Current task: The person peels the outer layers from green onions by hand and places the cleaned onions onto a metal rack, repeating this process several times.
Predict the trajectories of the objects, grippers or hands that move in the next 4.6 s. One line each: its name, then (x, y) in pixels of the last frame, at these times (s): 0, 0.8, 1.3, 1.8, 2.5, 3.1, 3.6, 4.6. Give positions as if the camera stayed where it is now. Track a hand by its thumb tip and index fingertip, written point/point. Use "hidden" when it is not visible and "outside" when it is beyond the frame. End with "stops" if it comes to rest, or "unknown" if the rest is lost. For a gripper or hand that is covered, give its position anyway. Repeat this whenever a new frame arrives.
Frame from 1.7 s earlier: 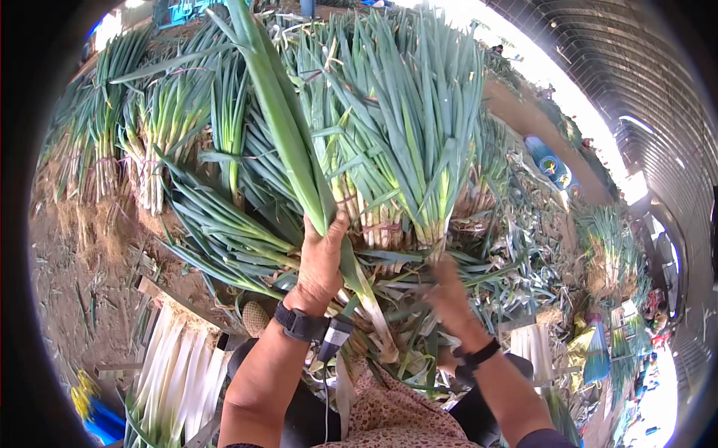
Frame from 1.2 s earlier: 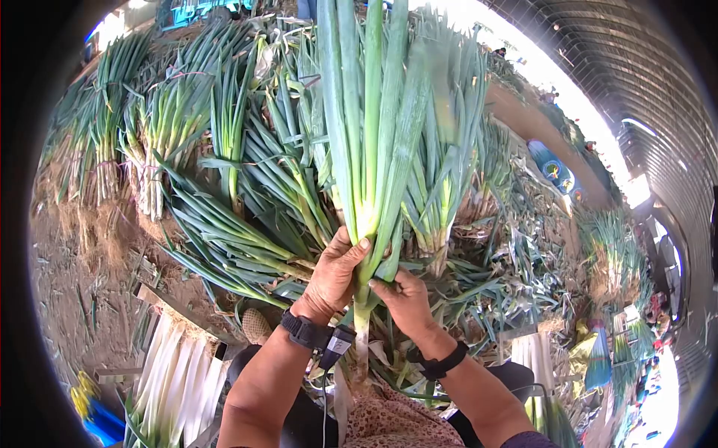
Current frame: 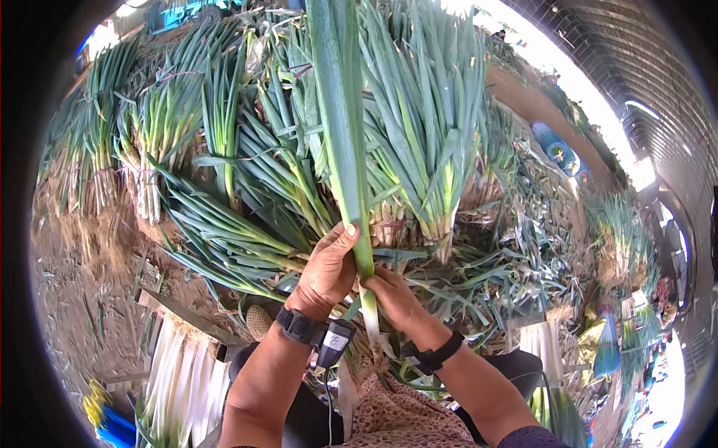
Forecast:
large green onion with thick white stalk: (355, 213) (300, 189) (331, 206) (347, 215) (317, 182) (314, 175) (262, 182) (274, 170)
left hand: (351, 226)/(365, 218) (300, 198)/(320, 189) (301, 200)/(340, 203) (308, 203)/(353, 212) (299, 188)/(340, 210) (344, 201)/(342, 184) (291, 181)/(280, 178) (302, 187)/(298, 175)
right hand: (366, 279)/(358, 279) (403, 315)/(403, 320) (351, 271)/(352, 260) (370, 269)/(371, 275) (358, 294)/(363, 279) (398, 258)/(391, 248) (402, 359)/(412, 353) (363, 307)/(371, 269)

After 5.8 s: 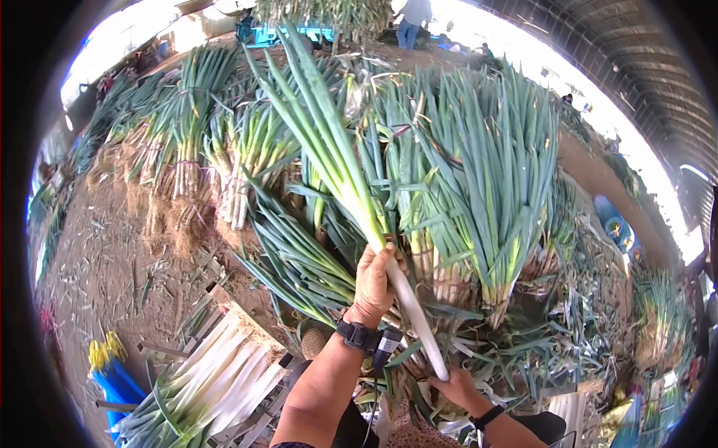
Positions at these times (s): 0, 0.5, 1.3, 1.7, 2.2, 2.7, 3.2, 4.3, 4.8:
large green onion with thick white stalk: (368, 224) (238, 303) (148, 375) (143, 374) (169, 377) (158, 374) (158, 374) (159, 372) (165, 365)
left hand: (391, 245)/(392, 243) (279, 312)/(287, 309) (125, 379)/(126, 377) (124, 382)/(122, 380) (151, 384)/(155, 381) (156, 396)/(151, 400) outside outside (161, 370)/(155, 365)
right hand: (430, 380)/(437, 371) (441, 368)/(442, 358) (258, 333)/(250, 316) (282, 332)/(277, 316) (230, 342)/(224, 329) (216, 340)/(212, 324) (213, 338)/(212, 320) stops

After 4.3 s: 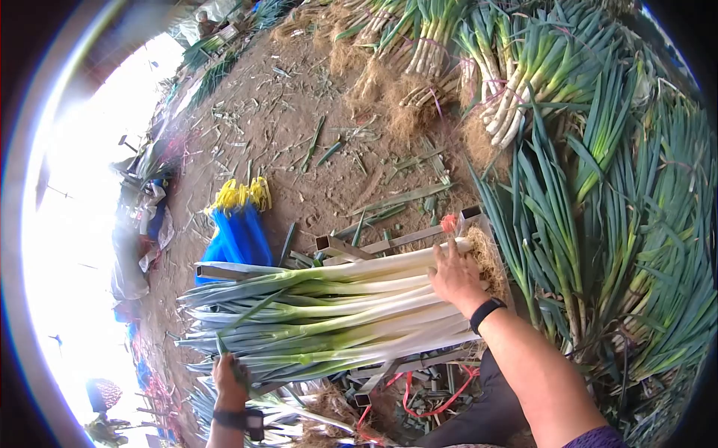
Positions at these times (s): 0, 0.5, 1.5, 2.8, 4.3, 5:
large green onion with thick white stalk: (325, 273) (341, 271) (347, 269) (339, 269) (296, 278) (325, 271)
left hand: (233, 350)/(235, 349) (329, 270)/(321, 258) (339, 278)/(330, 266) (332, 298)/(332, 276) (261, 290)/(243, 283) (277, 277)/(255, 269)
right hand: (432, 268)/(440, 242) (435, 269)/(442, 244) (434, 276)/(441, 251) (442, 262)/(441, 260) (442, 261)/(443, 258) (447, 255)/(446, 258)

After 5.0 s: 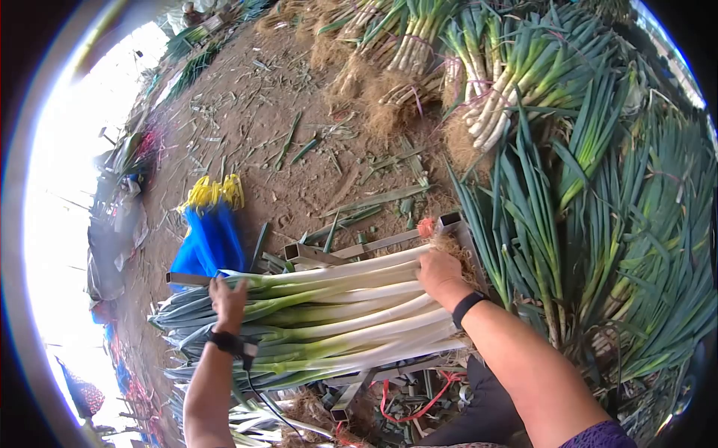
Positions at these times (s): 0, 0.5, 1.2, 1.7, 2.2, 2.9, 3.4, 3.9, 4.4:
large green onion with thick white stalk: (296, 279) (315, 279) (343, 288) stops
slender green onion: hidden hidden hidden hidden (558, 294) (637, 397) (635, 381) (650, 388) (637, 390)
left hand: (248, 284)/(224, 275) (310, 297)/(302, 272) (311, 298)/(305, 271) (644, 339)/(647, 330) (627, 367)/(637, 353) (639, 411)/(640, 399) (641, 402)/(637, 373) (644, 405)/(640, 400) (640, 399)/(635, 393)
right hand: (424, 263)/(424, 266) (403, 290)/(406, 261) (612, 349)/(612, 341) (571, 361)/(574, 354) (570, 340)/(573, 332) (588, 441)/(595, 429) (587, 440)/(592, 429) (590, 441)/(591, 423) (604, 428)/(608, 412)

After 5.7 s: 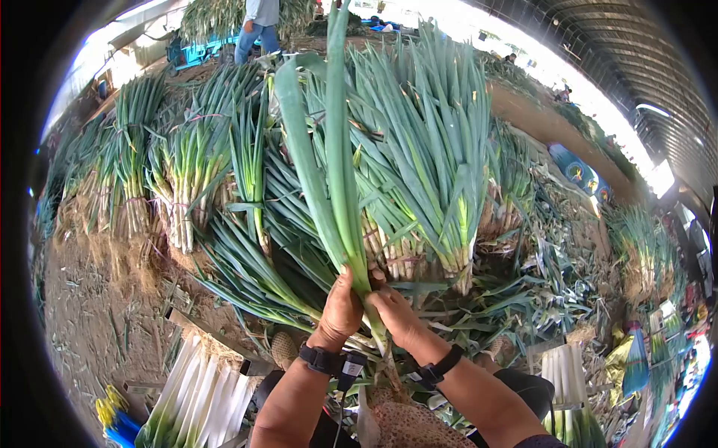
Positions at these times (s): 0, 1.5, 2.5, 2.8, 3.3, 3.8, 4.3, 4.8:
slender green onion: (353, 260) (352, 249) (319, 242) (306, 242) (339, 251) (330, 254) (339, 255) (336, 255)
left hand: (339, 263)/(371, 264) (336, 258)/(362, 257) (322, 254)/(313, 236) (309, 248)/(301, 232) (338, 262)/(352, 259) (340, 261)/(340, 260) (335, 258)/(348, 246) (354, 263)/(338, 238)
right hand: (368, 302)/(364, 290) (373, 309)/(385, 287) (393, 325)/(395, 323) (422, 386)/(425, 374) (372, 325)/(380, 316) (396, 311)/(395, 308) (398, 348)/(399, 331) (380, 329)/(383, 324)

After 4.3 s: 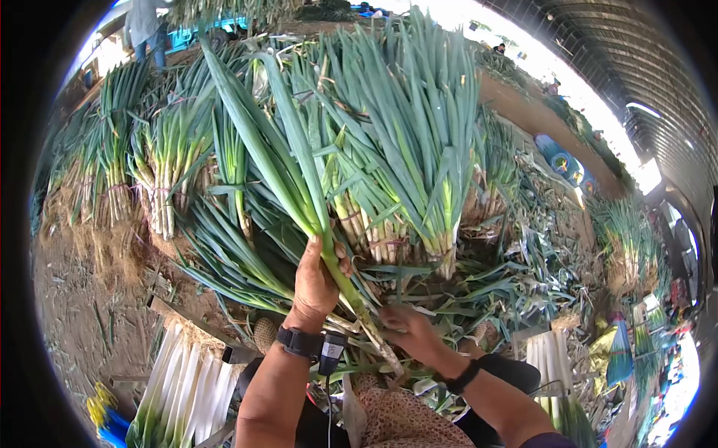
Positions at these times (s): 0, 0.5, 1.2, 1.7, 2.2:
slender green onion: (321, 233) (318, 234) (249, 220) (302, 211) (314, 215)
left hand: (317, 236)/(331, 225) (336, 242)/(321, 217) (257, 224)/(256, 217) (321, 231)/(318, 229) (330, 233)/(326, 232)
right hand: (382, 331)/(383, 314) (364, 311)/(367, 306) (403, 361)/(406, 337) (367, 333)/(368, 318) (371, 334)/(373, 330)

